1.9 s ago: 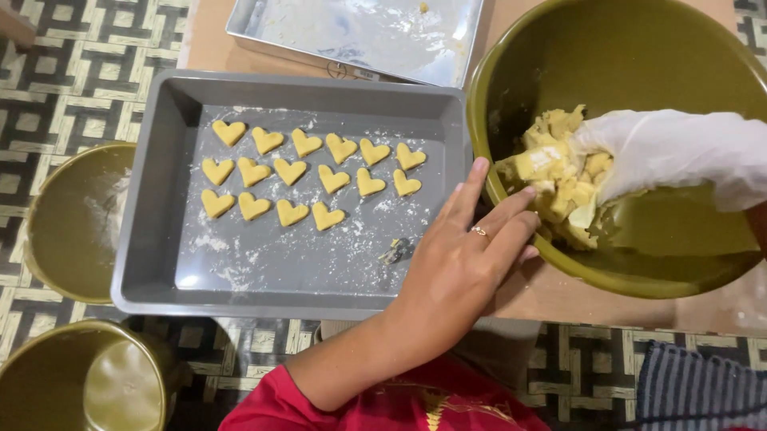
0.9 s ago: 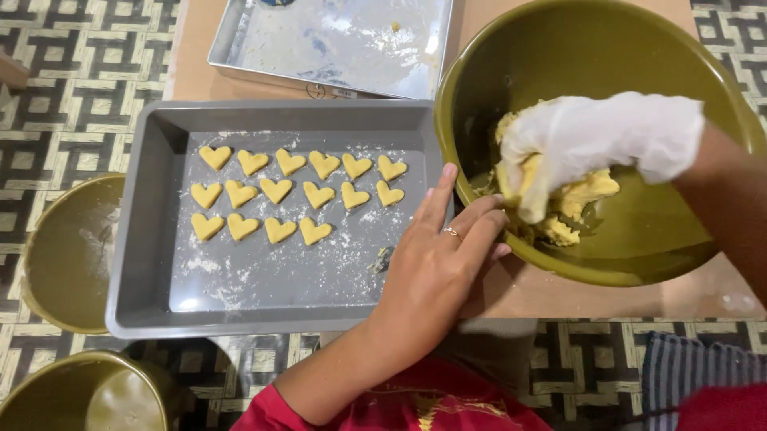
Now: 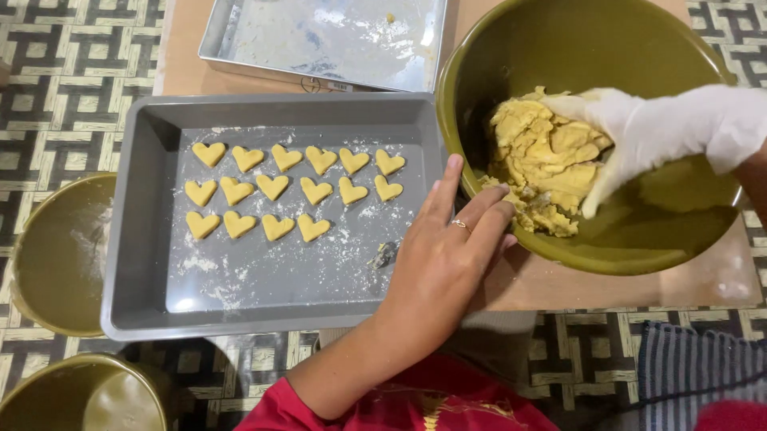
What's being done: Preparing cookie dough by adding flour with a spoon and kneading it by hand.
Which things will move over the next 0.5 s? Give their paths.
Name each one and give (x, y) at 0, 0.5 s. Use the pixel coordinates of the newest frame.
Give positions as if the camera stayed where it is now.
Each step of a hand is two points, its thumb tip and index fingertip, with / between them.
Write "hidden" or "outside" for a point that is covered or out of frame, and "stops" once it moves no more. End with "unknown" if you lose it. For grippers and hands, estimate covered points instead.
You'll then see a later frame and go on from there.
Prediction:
large olive green mixing bowl: (590, 133) (606, 139)
right hand: (600, 208)/(540, 113) (570, 152)/(560, 136)

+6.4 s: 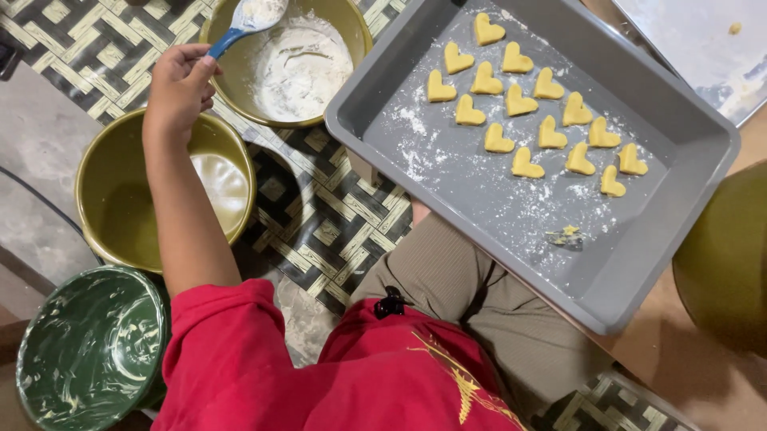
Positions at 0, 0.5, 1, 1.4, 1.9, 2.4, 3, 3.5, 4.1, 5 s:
blue plastic spoon: (243, 25) outside outside outside outside outside outside outside outside outside
left hand: (210, 58)/(212, 52) (194, 17)/(198, 5) outside outside/(764, 72) outside outside outside outside outside outside

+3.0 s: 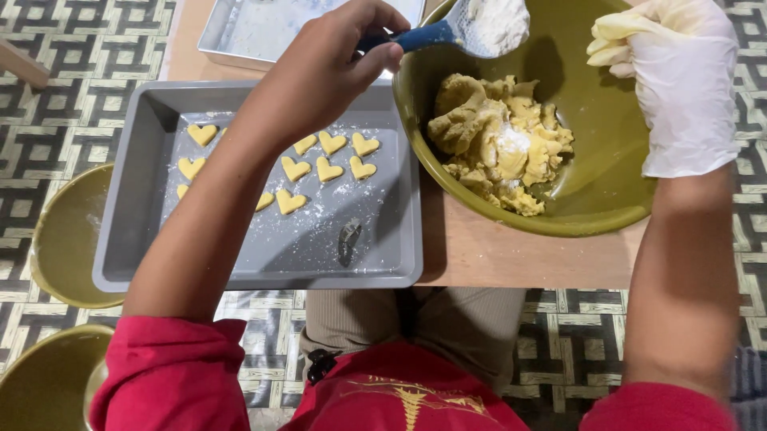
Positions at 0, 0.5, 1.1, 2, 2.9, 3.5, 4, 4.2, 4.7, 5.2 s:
blue plastic spoon: (453, 30) (436, 28) (491, 23) (491, 71) (456, 87) (416, 80) (417, 86) (416, 83) (438, 72) (498, 77)
left hand: (398, 47)/(403, 30) (386, 49)/(388, 30) (448, 44)/(448, 23) (448, 86)/(455, 69) (403, 105)/(408, 91) (370, 95)/(372, 83) (371, 108)/(373, 93) (371, 111)/(375, 92) (386, 112)/(393, 87) (440, 109)/(454, 82)

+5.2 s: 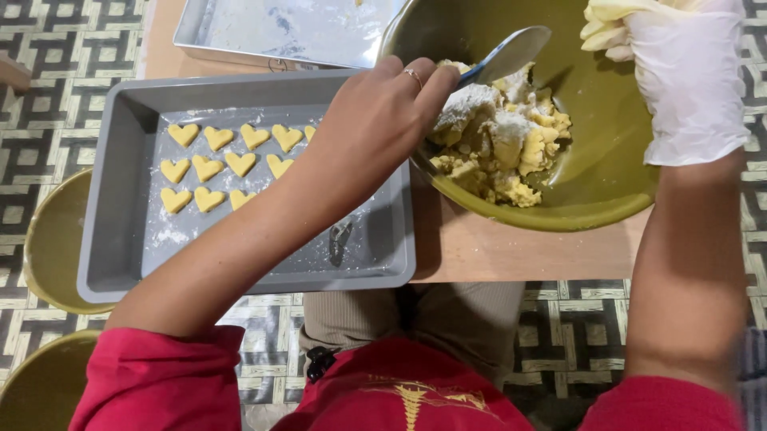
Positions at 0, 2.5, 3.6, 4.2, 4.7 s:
large olive green mixing bowl: (530, 99) (530, 99) (557, 101) (554, 98) (539, 94)
left hand: (430, 101)/(443, 72) (38, 297)/outside (472, 224)/(484, 194) (471, 224)/(482, 198) (464, 222)/(473, 196)
right hand: outside (565, 46)/(557, 41) (473, 86)/(476, 90) (522, 125)/(481, 111) (531, 112)/(501, 78)

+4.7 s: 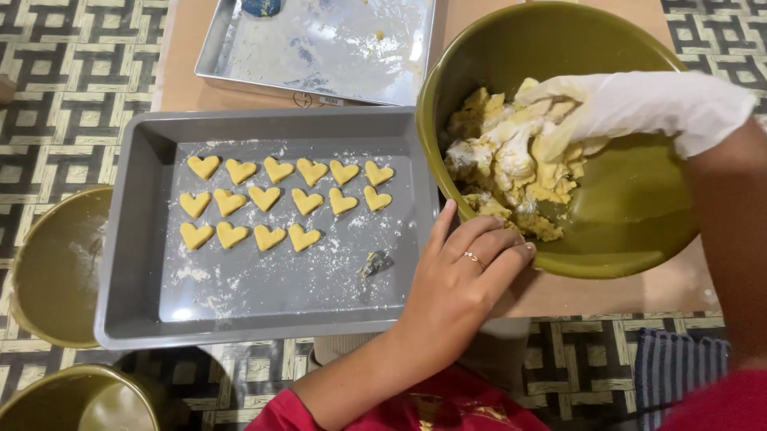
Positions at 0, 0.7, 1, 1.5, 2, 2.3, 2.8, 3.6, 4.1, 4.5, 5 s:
yellow cookie dough lump: (515, 158) (512, 177) (517, 166) (518, 183) (522, 173) (520, 178) (518, 174) (516, 166) (519, 170) (508, 175) (521, 179)
large olive green mixing bowl: (567, 139) (574, 143) (568, 141) (577, 144) stops
right hand: (557, 155)/(524, 118) (503, 145)/(498, 138) (525, 123)/(511, 86) (464, 147)/(478, 151) (472, 103)/(485, 104) (486, 203)/(489, 188) (520, 144)/(508, 151) (494, 131)/(509, 120) (520, 149)/(510, 130) (513, 184)/(473, 147) (505, 142)/(494, 137)

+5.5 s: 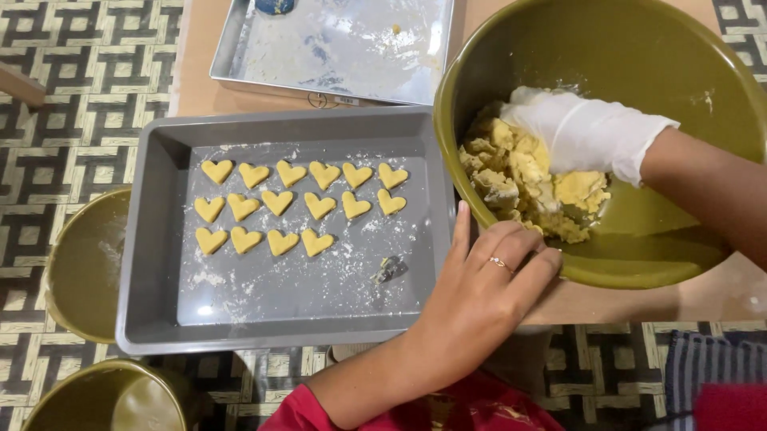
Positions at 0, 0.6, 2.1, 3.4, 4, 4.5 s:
yellow cookie dough lump: (527, 174) (535, 159) (545, 168) (544, 174) (538, 181) (553, 155)
right hand: (537, 156)/(516, 136) (584, 213)/(535, 92) (553, 169)/(523, 147) (483, 141)/(513, 143) (504, 184)/(497, 160) (614, 138)/(575, 122)

